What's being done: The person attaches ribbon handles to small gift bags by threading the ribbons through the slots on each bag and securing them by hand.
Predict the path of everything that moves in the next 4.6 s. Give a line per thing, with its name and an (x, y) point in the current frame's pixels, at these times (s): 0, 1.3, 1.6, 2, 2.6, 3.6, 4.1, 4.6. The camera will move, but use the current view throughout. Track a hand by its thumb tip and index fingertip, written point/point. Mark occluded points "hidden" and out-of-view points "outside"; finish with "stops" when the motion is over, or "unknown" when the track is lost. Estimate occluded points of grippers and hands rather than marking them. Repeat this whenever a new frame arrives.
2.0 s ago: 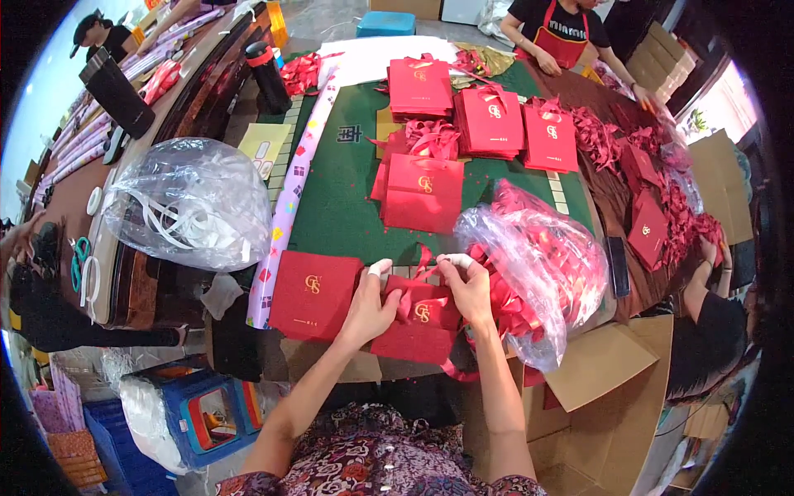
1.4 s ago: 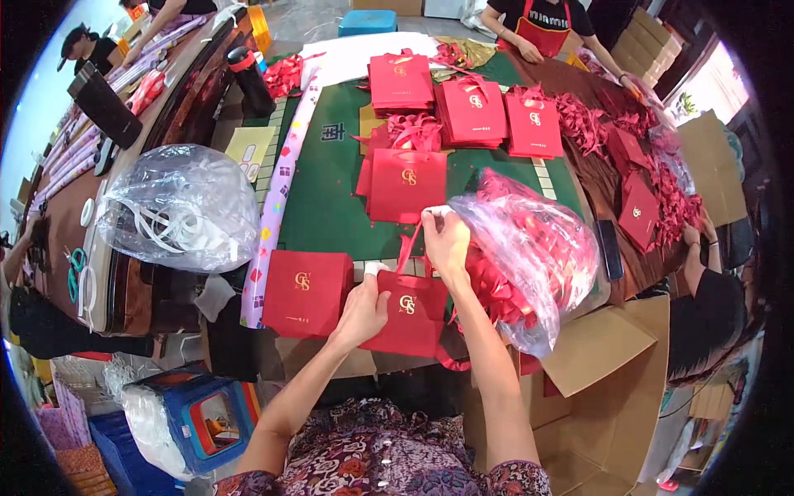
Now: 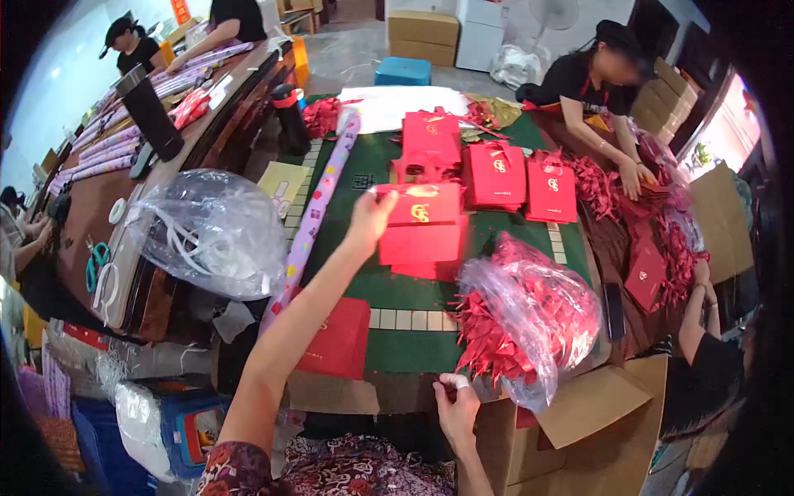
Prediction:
red gift bag with gold logo: (421, 223) (416, 256) stops
red gift bag with gold logo: (333, 336) (339, 358) (387, 384) (403, 390) (400, 403) (395, 404) (401, 398) (399, 397)
red ribbon handle: hidden hidden (417, 368) (427, 371) (424, 370) (432, 388) (430, 394) (421, 383)
left hand: (396, 193)/(398, 191) (363, 333)/(350, 314) (402, 356)/(399, 347) (409, 363)/(414, 355) (412, 372)/(416, 364) (412, 382)/(416, 375) (420, 381)/(423, 370) (419, 367)/(413, 359)
right hand: (439, 383)/(445, 379) (418, 372)/(420, 367) (421, 373)/(426, 367) (430, 370)/(435, 366) (426, 372)/(433, 369) (433, 370)/(434, 366) (427, 364)/(427, 366) (442, 381)/(450, 371)

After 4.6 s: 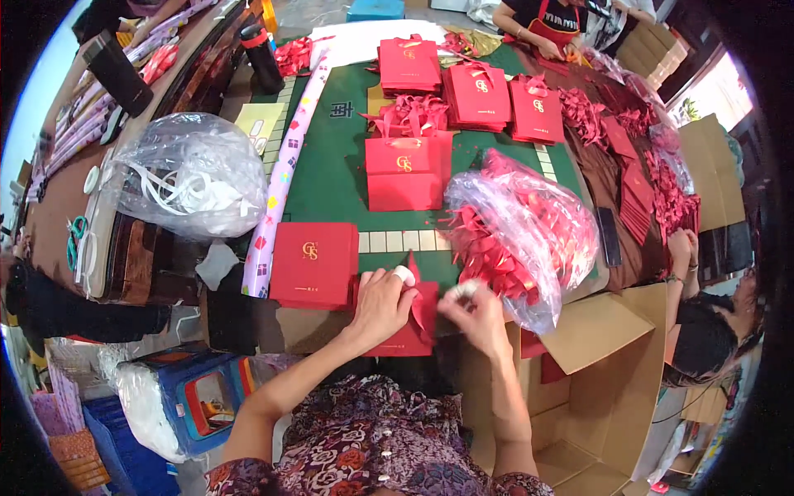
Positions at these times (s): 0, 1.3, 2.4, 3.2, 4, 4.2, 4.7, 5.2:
red gift bag with gold logo: (399, 319) (400, 314) (402, 316) (411, 321) (428, 316) (416, 325) stops
red ribbon handle: (421, 310) (426, 284) (418, 280) (426, 278) (423, 273) (419, 314) (421, 320) (420, 321)
left hand: (416, 292)/(409, 284) (414, 323)/(421, 327) (378, 300)/(378, 281) (389, 302)/(391, 289) (396, 303)/(395, 295) (400, 308)/(399, 299) (400, 311)/(403, 303) (396, 298)/(394, 290)
right hand: (442, 306)/(449, 295) (425, 292)/(427, 293) (420, 321)/(424, 311) (403, 302)/(409, 297) (408, 304)/(413, 295) (421, 291)/(428, 285) (410, 297)/(414, 296) (424, 253)/(427, 253)

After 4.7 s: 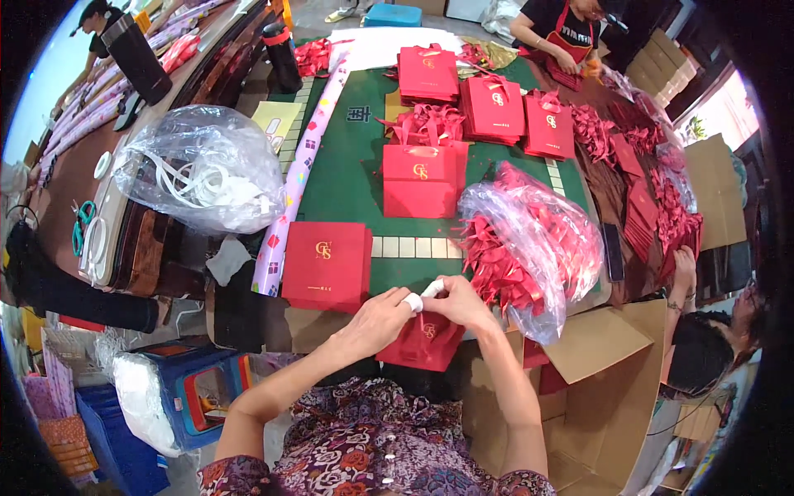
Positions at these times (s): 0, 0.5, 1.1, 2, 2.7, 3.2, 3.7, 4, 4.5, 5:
red gift bag with gold logo: (423, 334) (419, 335) (417, 335) (433, 326) (408, 330) (409, 322) (412, 327) stops
red ribbon handle: (428, 326) (427, 327) (426, 325) (454, 298) (431, 266) (401, 259) (403, 260) stops
red ribbon handle: hidden hidden hidden hidden hidden hidden (482, 280) (454, 299) (442, 313) (432, 312)
left hand: (408, 316)/(412, 309) (405, 303)/(403, 296) (422, 275)/(411, 270) (419, 328)/(419, 293) (406, 337)/(403, 302) (425, 334)/(423, 301) (415, 311)/(414, 286) (416, 309)/(417, 290) (417, 309)/(419, 293) (418, 311)/(421, 299)
right hand: (418, 303)/(422, 302) (434, 261)/(436, 260) (436, 270)/(440, 266) (467, 258)/(463, 261) (416, 307)/(431, 282) (460, 298)/(456, 287) (467, 310)/(468, 303) (433, 331)/(437, 321) (433, 307)/(440, 303) (432, 309)/(438, 304)

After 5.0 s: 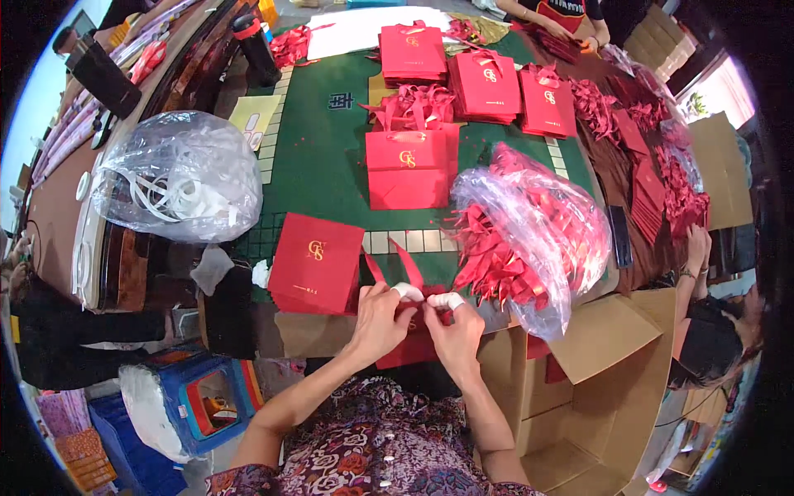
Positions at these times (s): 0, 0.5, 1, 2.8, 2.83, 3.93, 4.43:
red ribbon handle: (397, 260) (397, 260) (410, 280) (409, 283) (411, 274) (383, 289) hidden
red ribbon handle: (428, 310) (430, 307) (439, 317) (459, 311) (462, 309) (450, 307) (451, 308)
left hand: (412, 309)/(415, 296) (414, 311)/(419, 299) (419, 324)/(423, 315) (420, 319)/(409, 311) (422, 311)/(412, 302) (398, 328)/(399, 317) (394, 318)/(394, 305)
right hand: (427, 306)/(434, 300) (430, 308)/(437, 302) (442, 309)/(442, 302) (521, 283)/(521, 280) (514, 285)/(518, 283) (421, 339)/(426, 330) (414, 320)/(418, 312)

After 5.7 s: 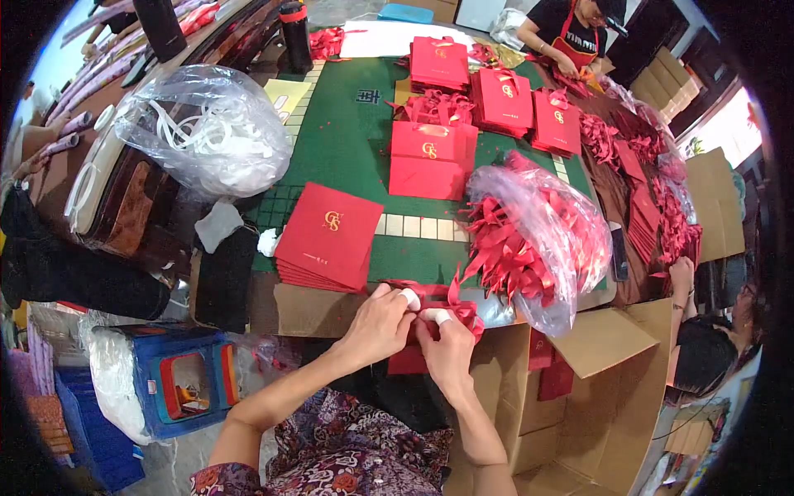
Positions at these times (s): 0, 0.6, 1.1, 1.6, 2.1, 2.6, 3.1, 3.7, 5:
red gift bag with gold logo: (419, 335) (423, 347) (419, 352) (420, 349) (421, 348) (426, 338) (418, 354) (423, 178) (423, 170)
red gift bag with gold logo: (329, 233) (329, 233) (329, 233) (329, 233) (329, 233) (329, 233) (329, 233) (329, 233) (405, 335)
red ribbon handle: hidden hidden hidden hidden hidden (434, 291) (443, 292) (433, 107) hidden
red ribbon handle: (464, 312) (449, 347) (436, 343) (434, 337) (433, 341) (446, 330) (458, 298) (442, 113) hidden
left hand: (411, 315)/(412, 306) (416, 333)/(416, 326) (410, 331)/(406, 320) (420, 310)/(413, 298) (420, 309)/(410, 299) (416, 331)/(409, 301) (403, 342)/(400, 313) (407, 161)/(408, 143) (420, 308)/(407, 292)
right hand: (419, 322)/(426, 313) (430, 323)/(429, 320) (427, 296)/(426, 300) (450, 283)/(443, 281) (433, 296)/(433, 291) (455, 289)/(454, 289) (471, 264)/(469, 259) (462, 298)/(465, 291) (447, 324)/(449, 313)

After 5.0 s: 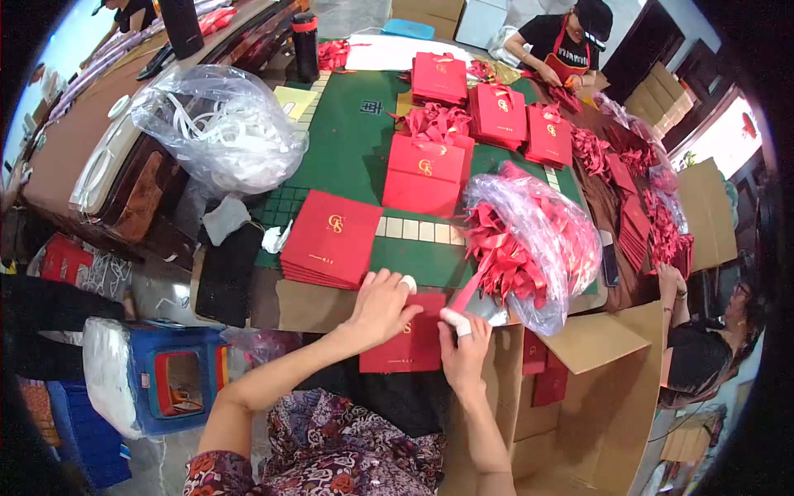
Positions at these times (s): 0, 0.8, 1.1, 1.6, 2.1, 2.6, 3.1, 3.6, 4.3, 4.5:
red ribbon handle: (466, 293) (464, 285) (467, 287) (466, 285) (455, 333) (429, 312) (428, 329) (439, 333) (442, 323) (443, 322)
left hand: (417, 308)/(405, 292) (419, 317)/(422, 307) (421, 316)/(425, 307) (423, 322)/(424, 309) (423, 336)/(434, 327) (418, 323)/(411, 310) (415, 318)/(413, 300) (400, 369)/(406, 359) (392, 361)/(394, 349) (394, 359)/(398, 341)
right hand: (443, 323)/(446, 312) (436, 319)/(442, 313) (434, 318)/(442, 310) (439, 316)/(442, 311) (434, 321)/(439, 321) (451, 302)/(455, 297) (428, 330)/(430, 333) (462, 315)/(457, 322) (399, 358)/(399, 348) (403, 354)/(403, 348)

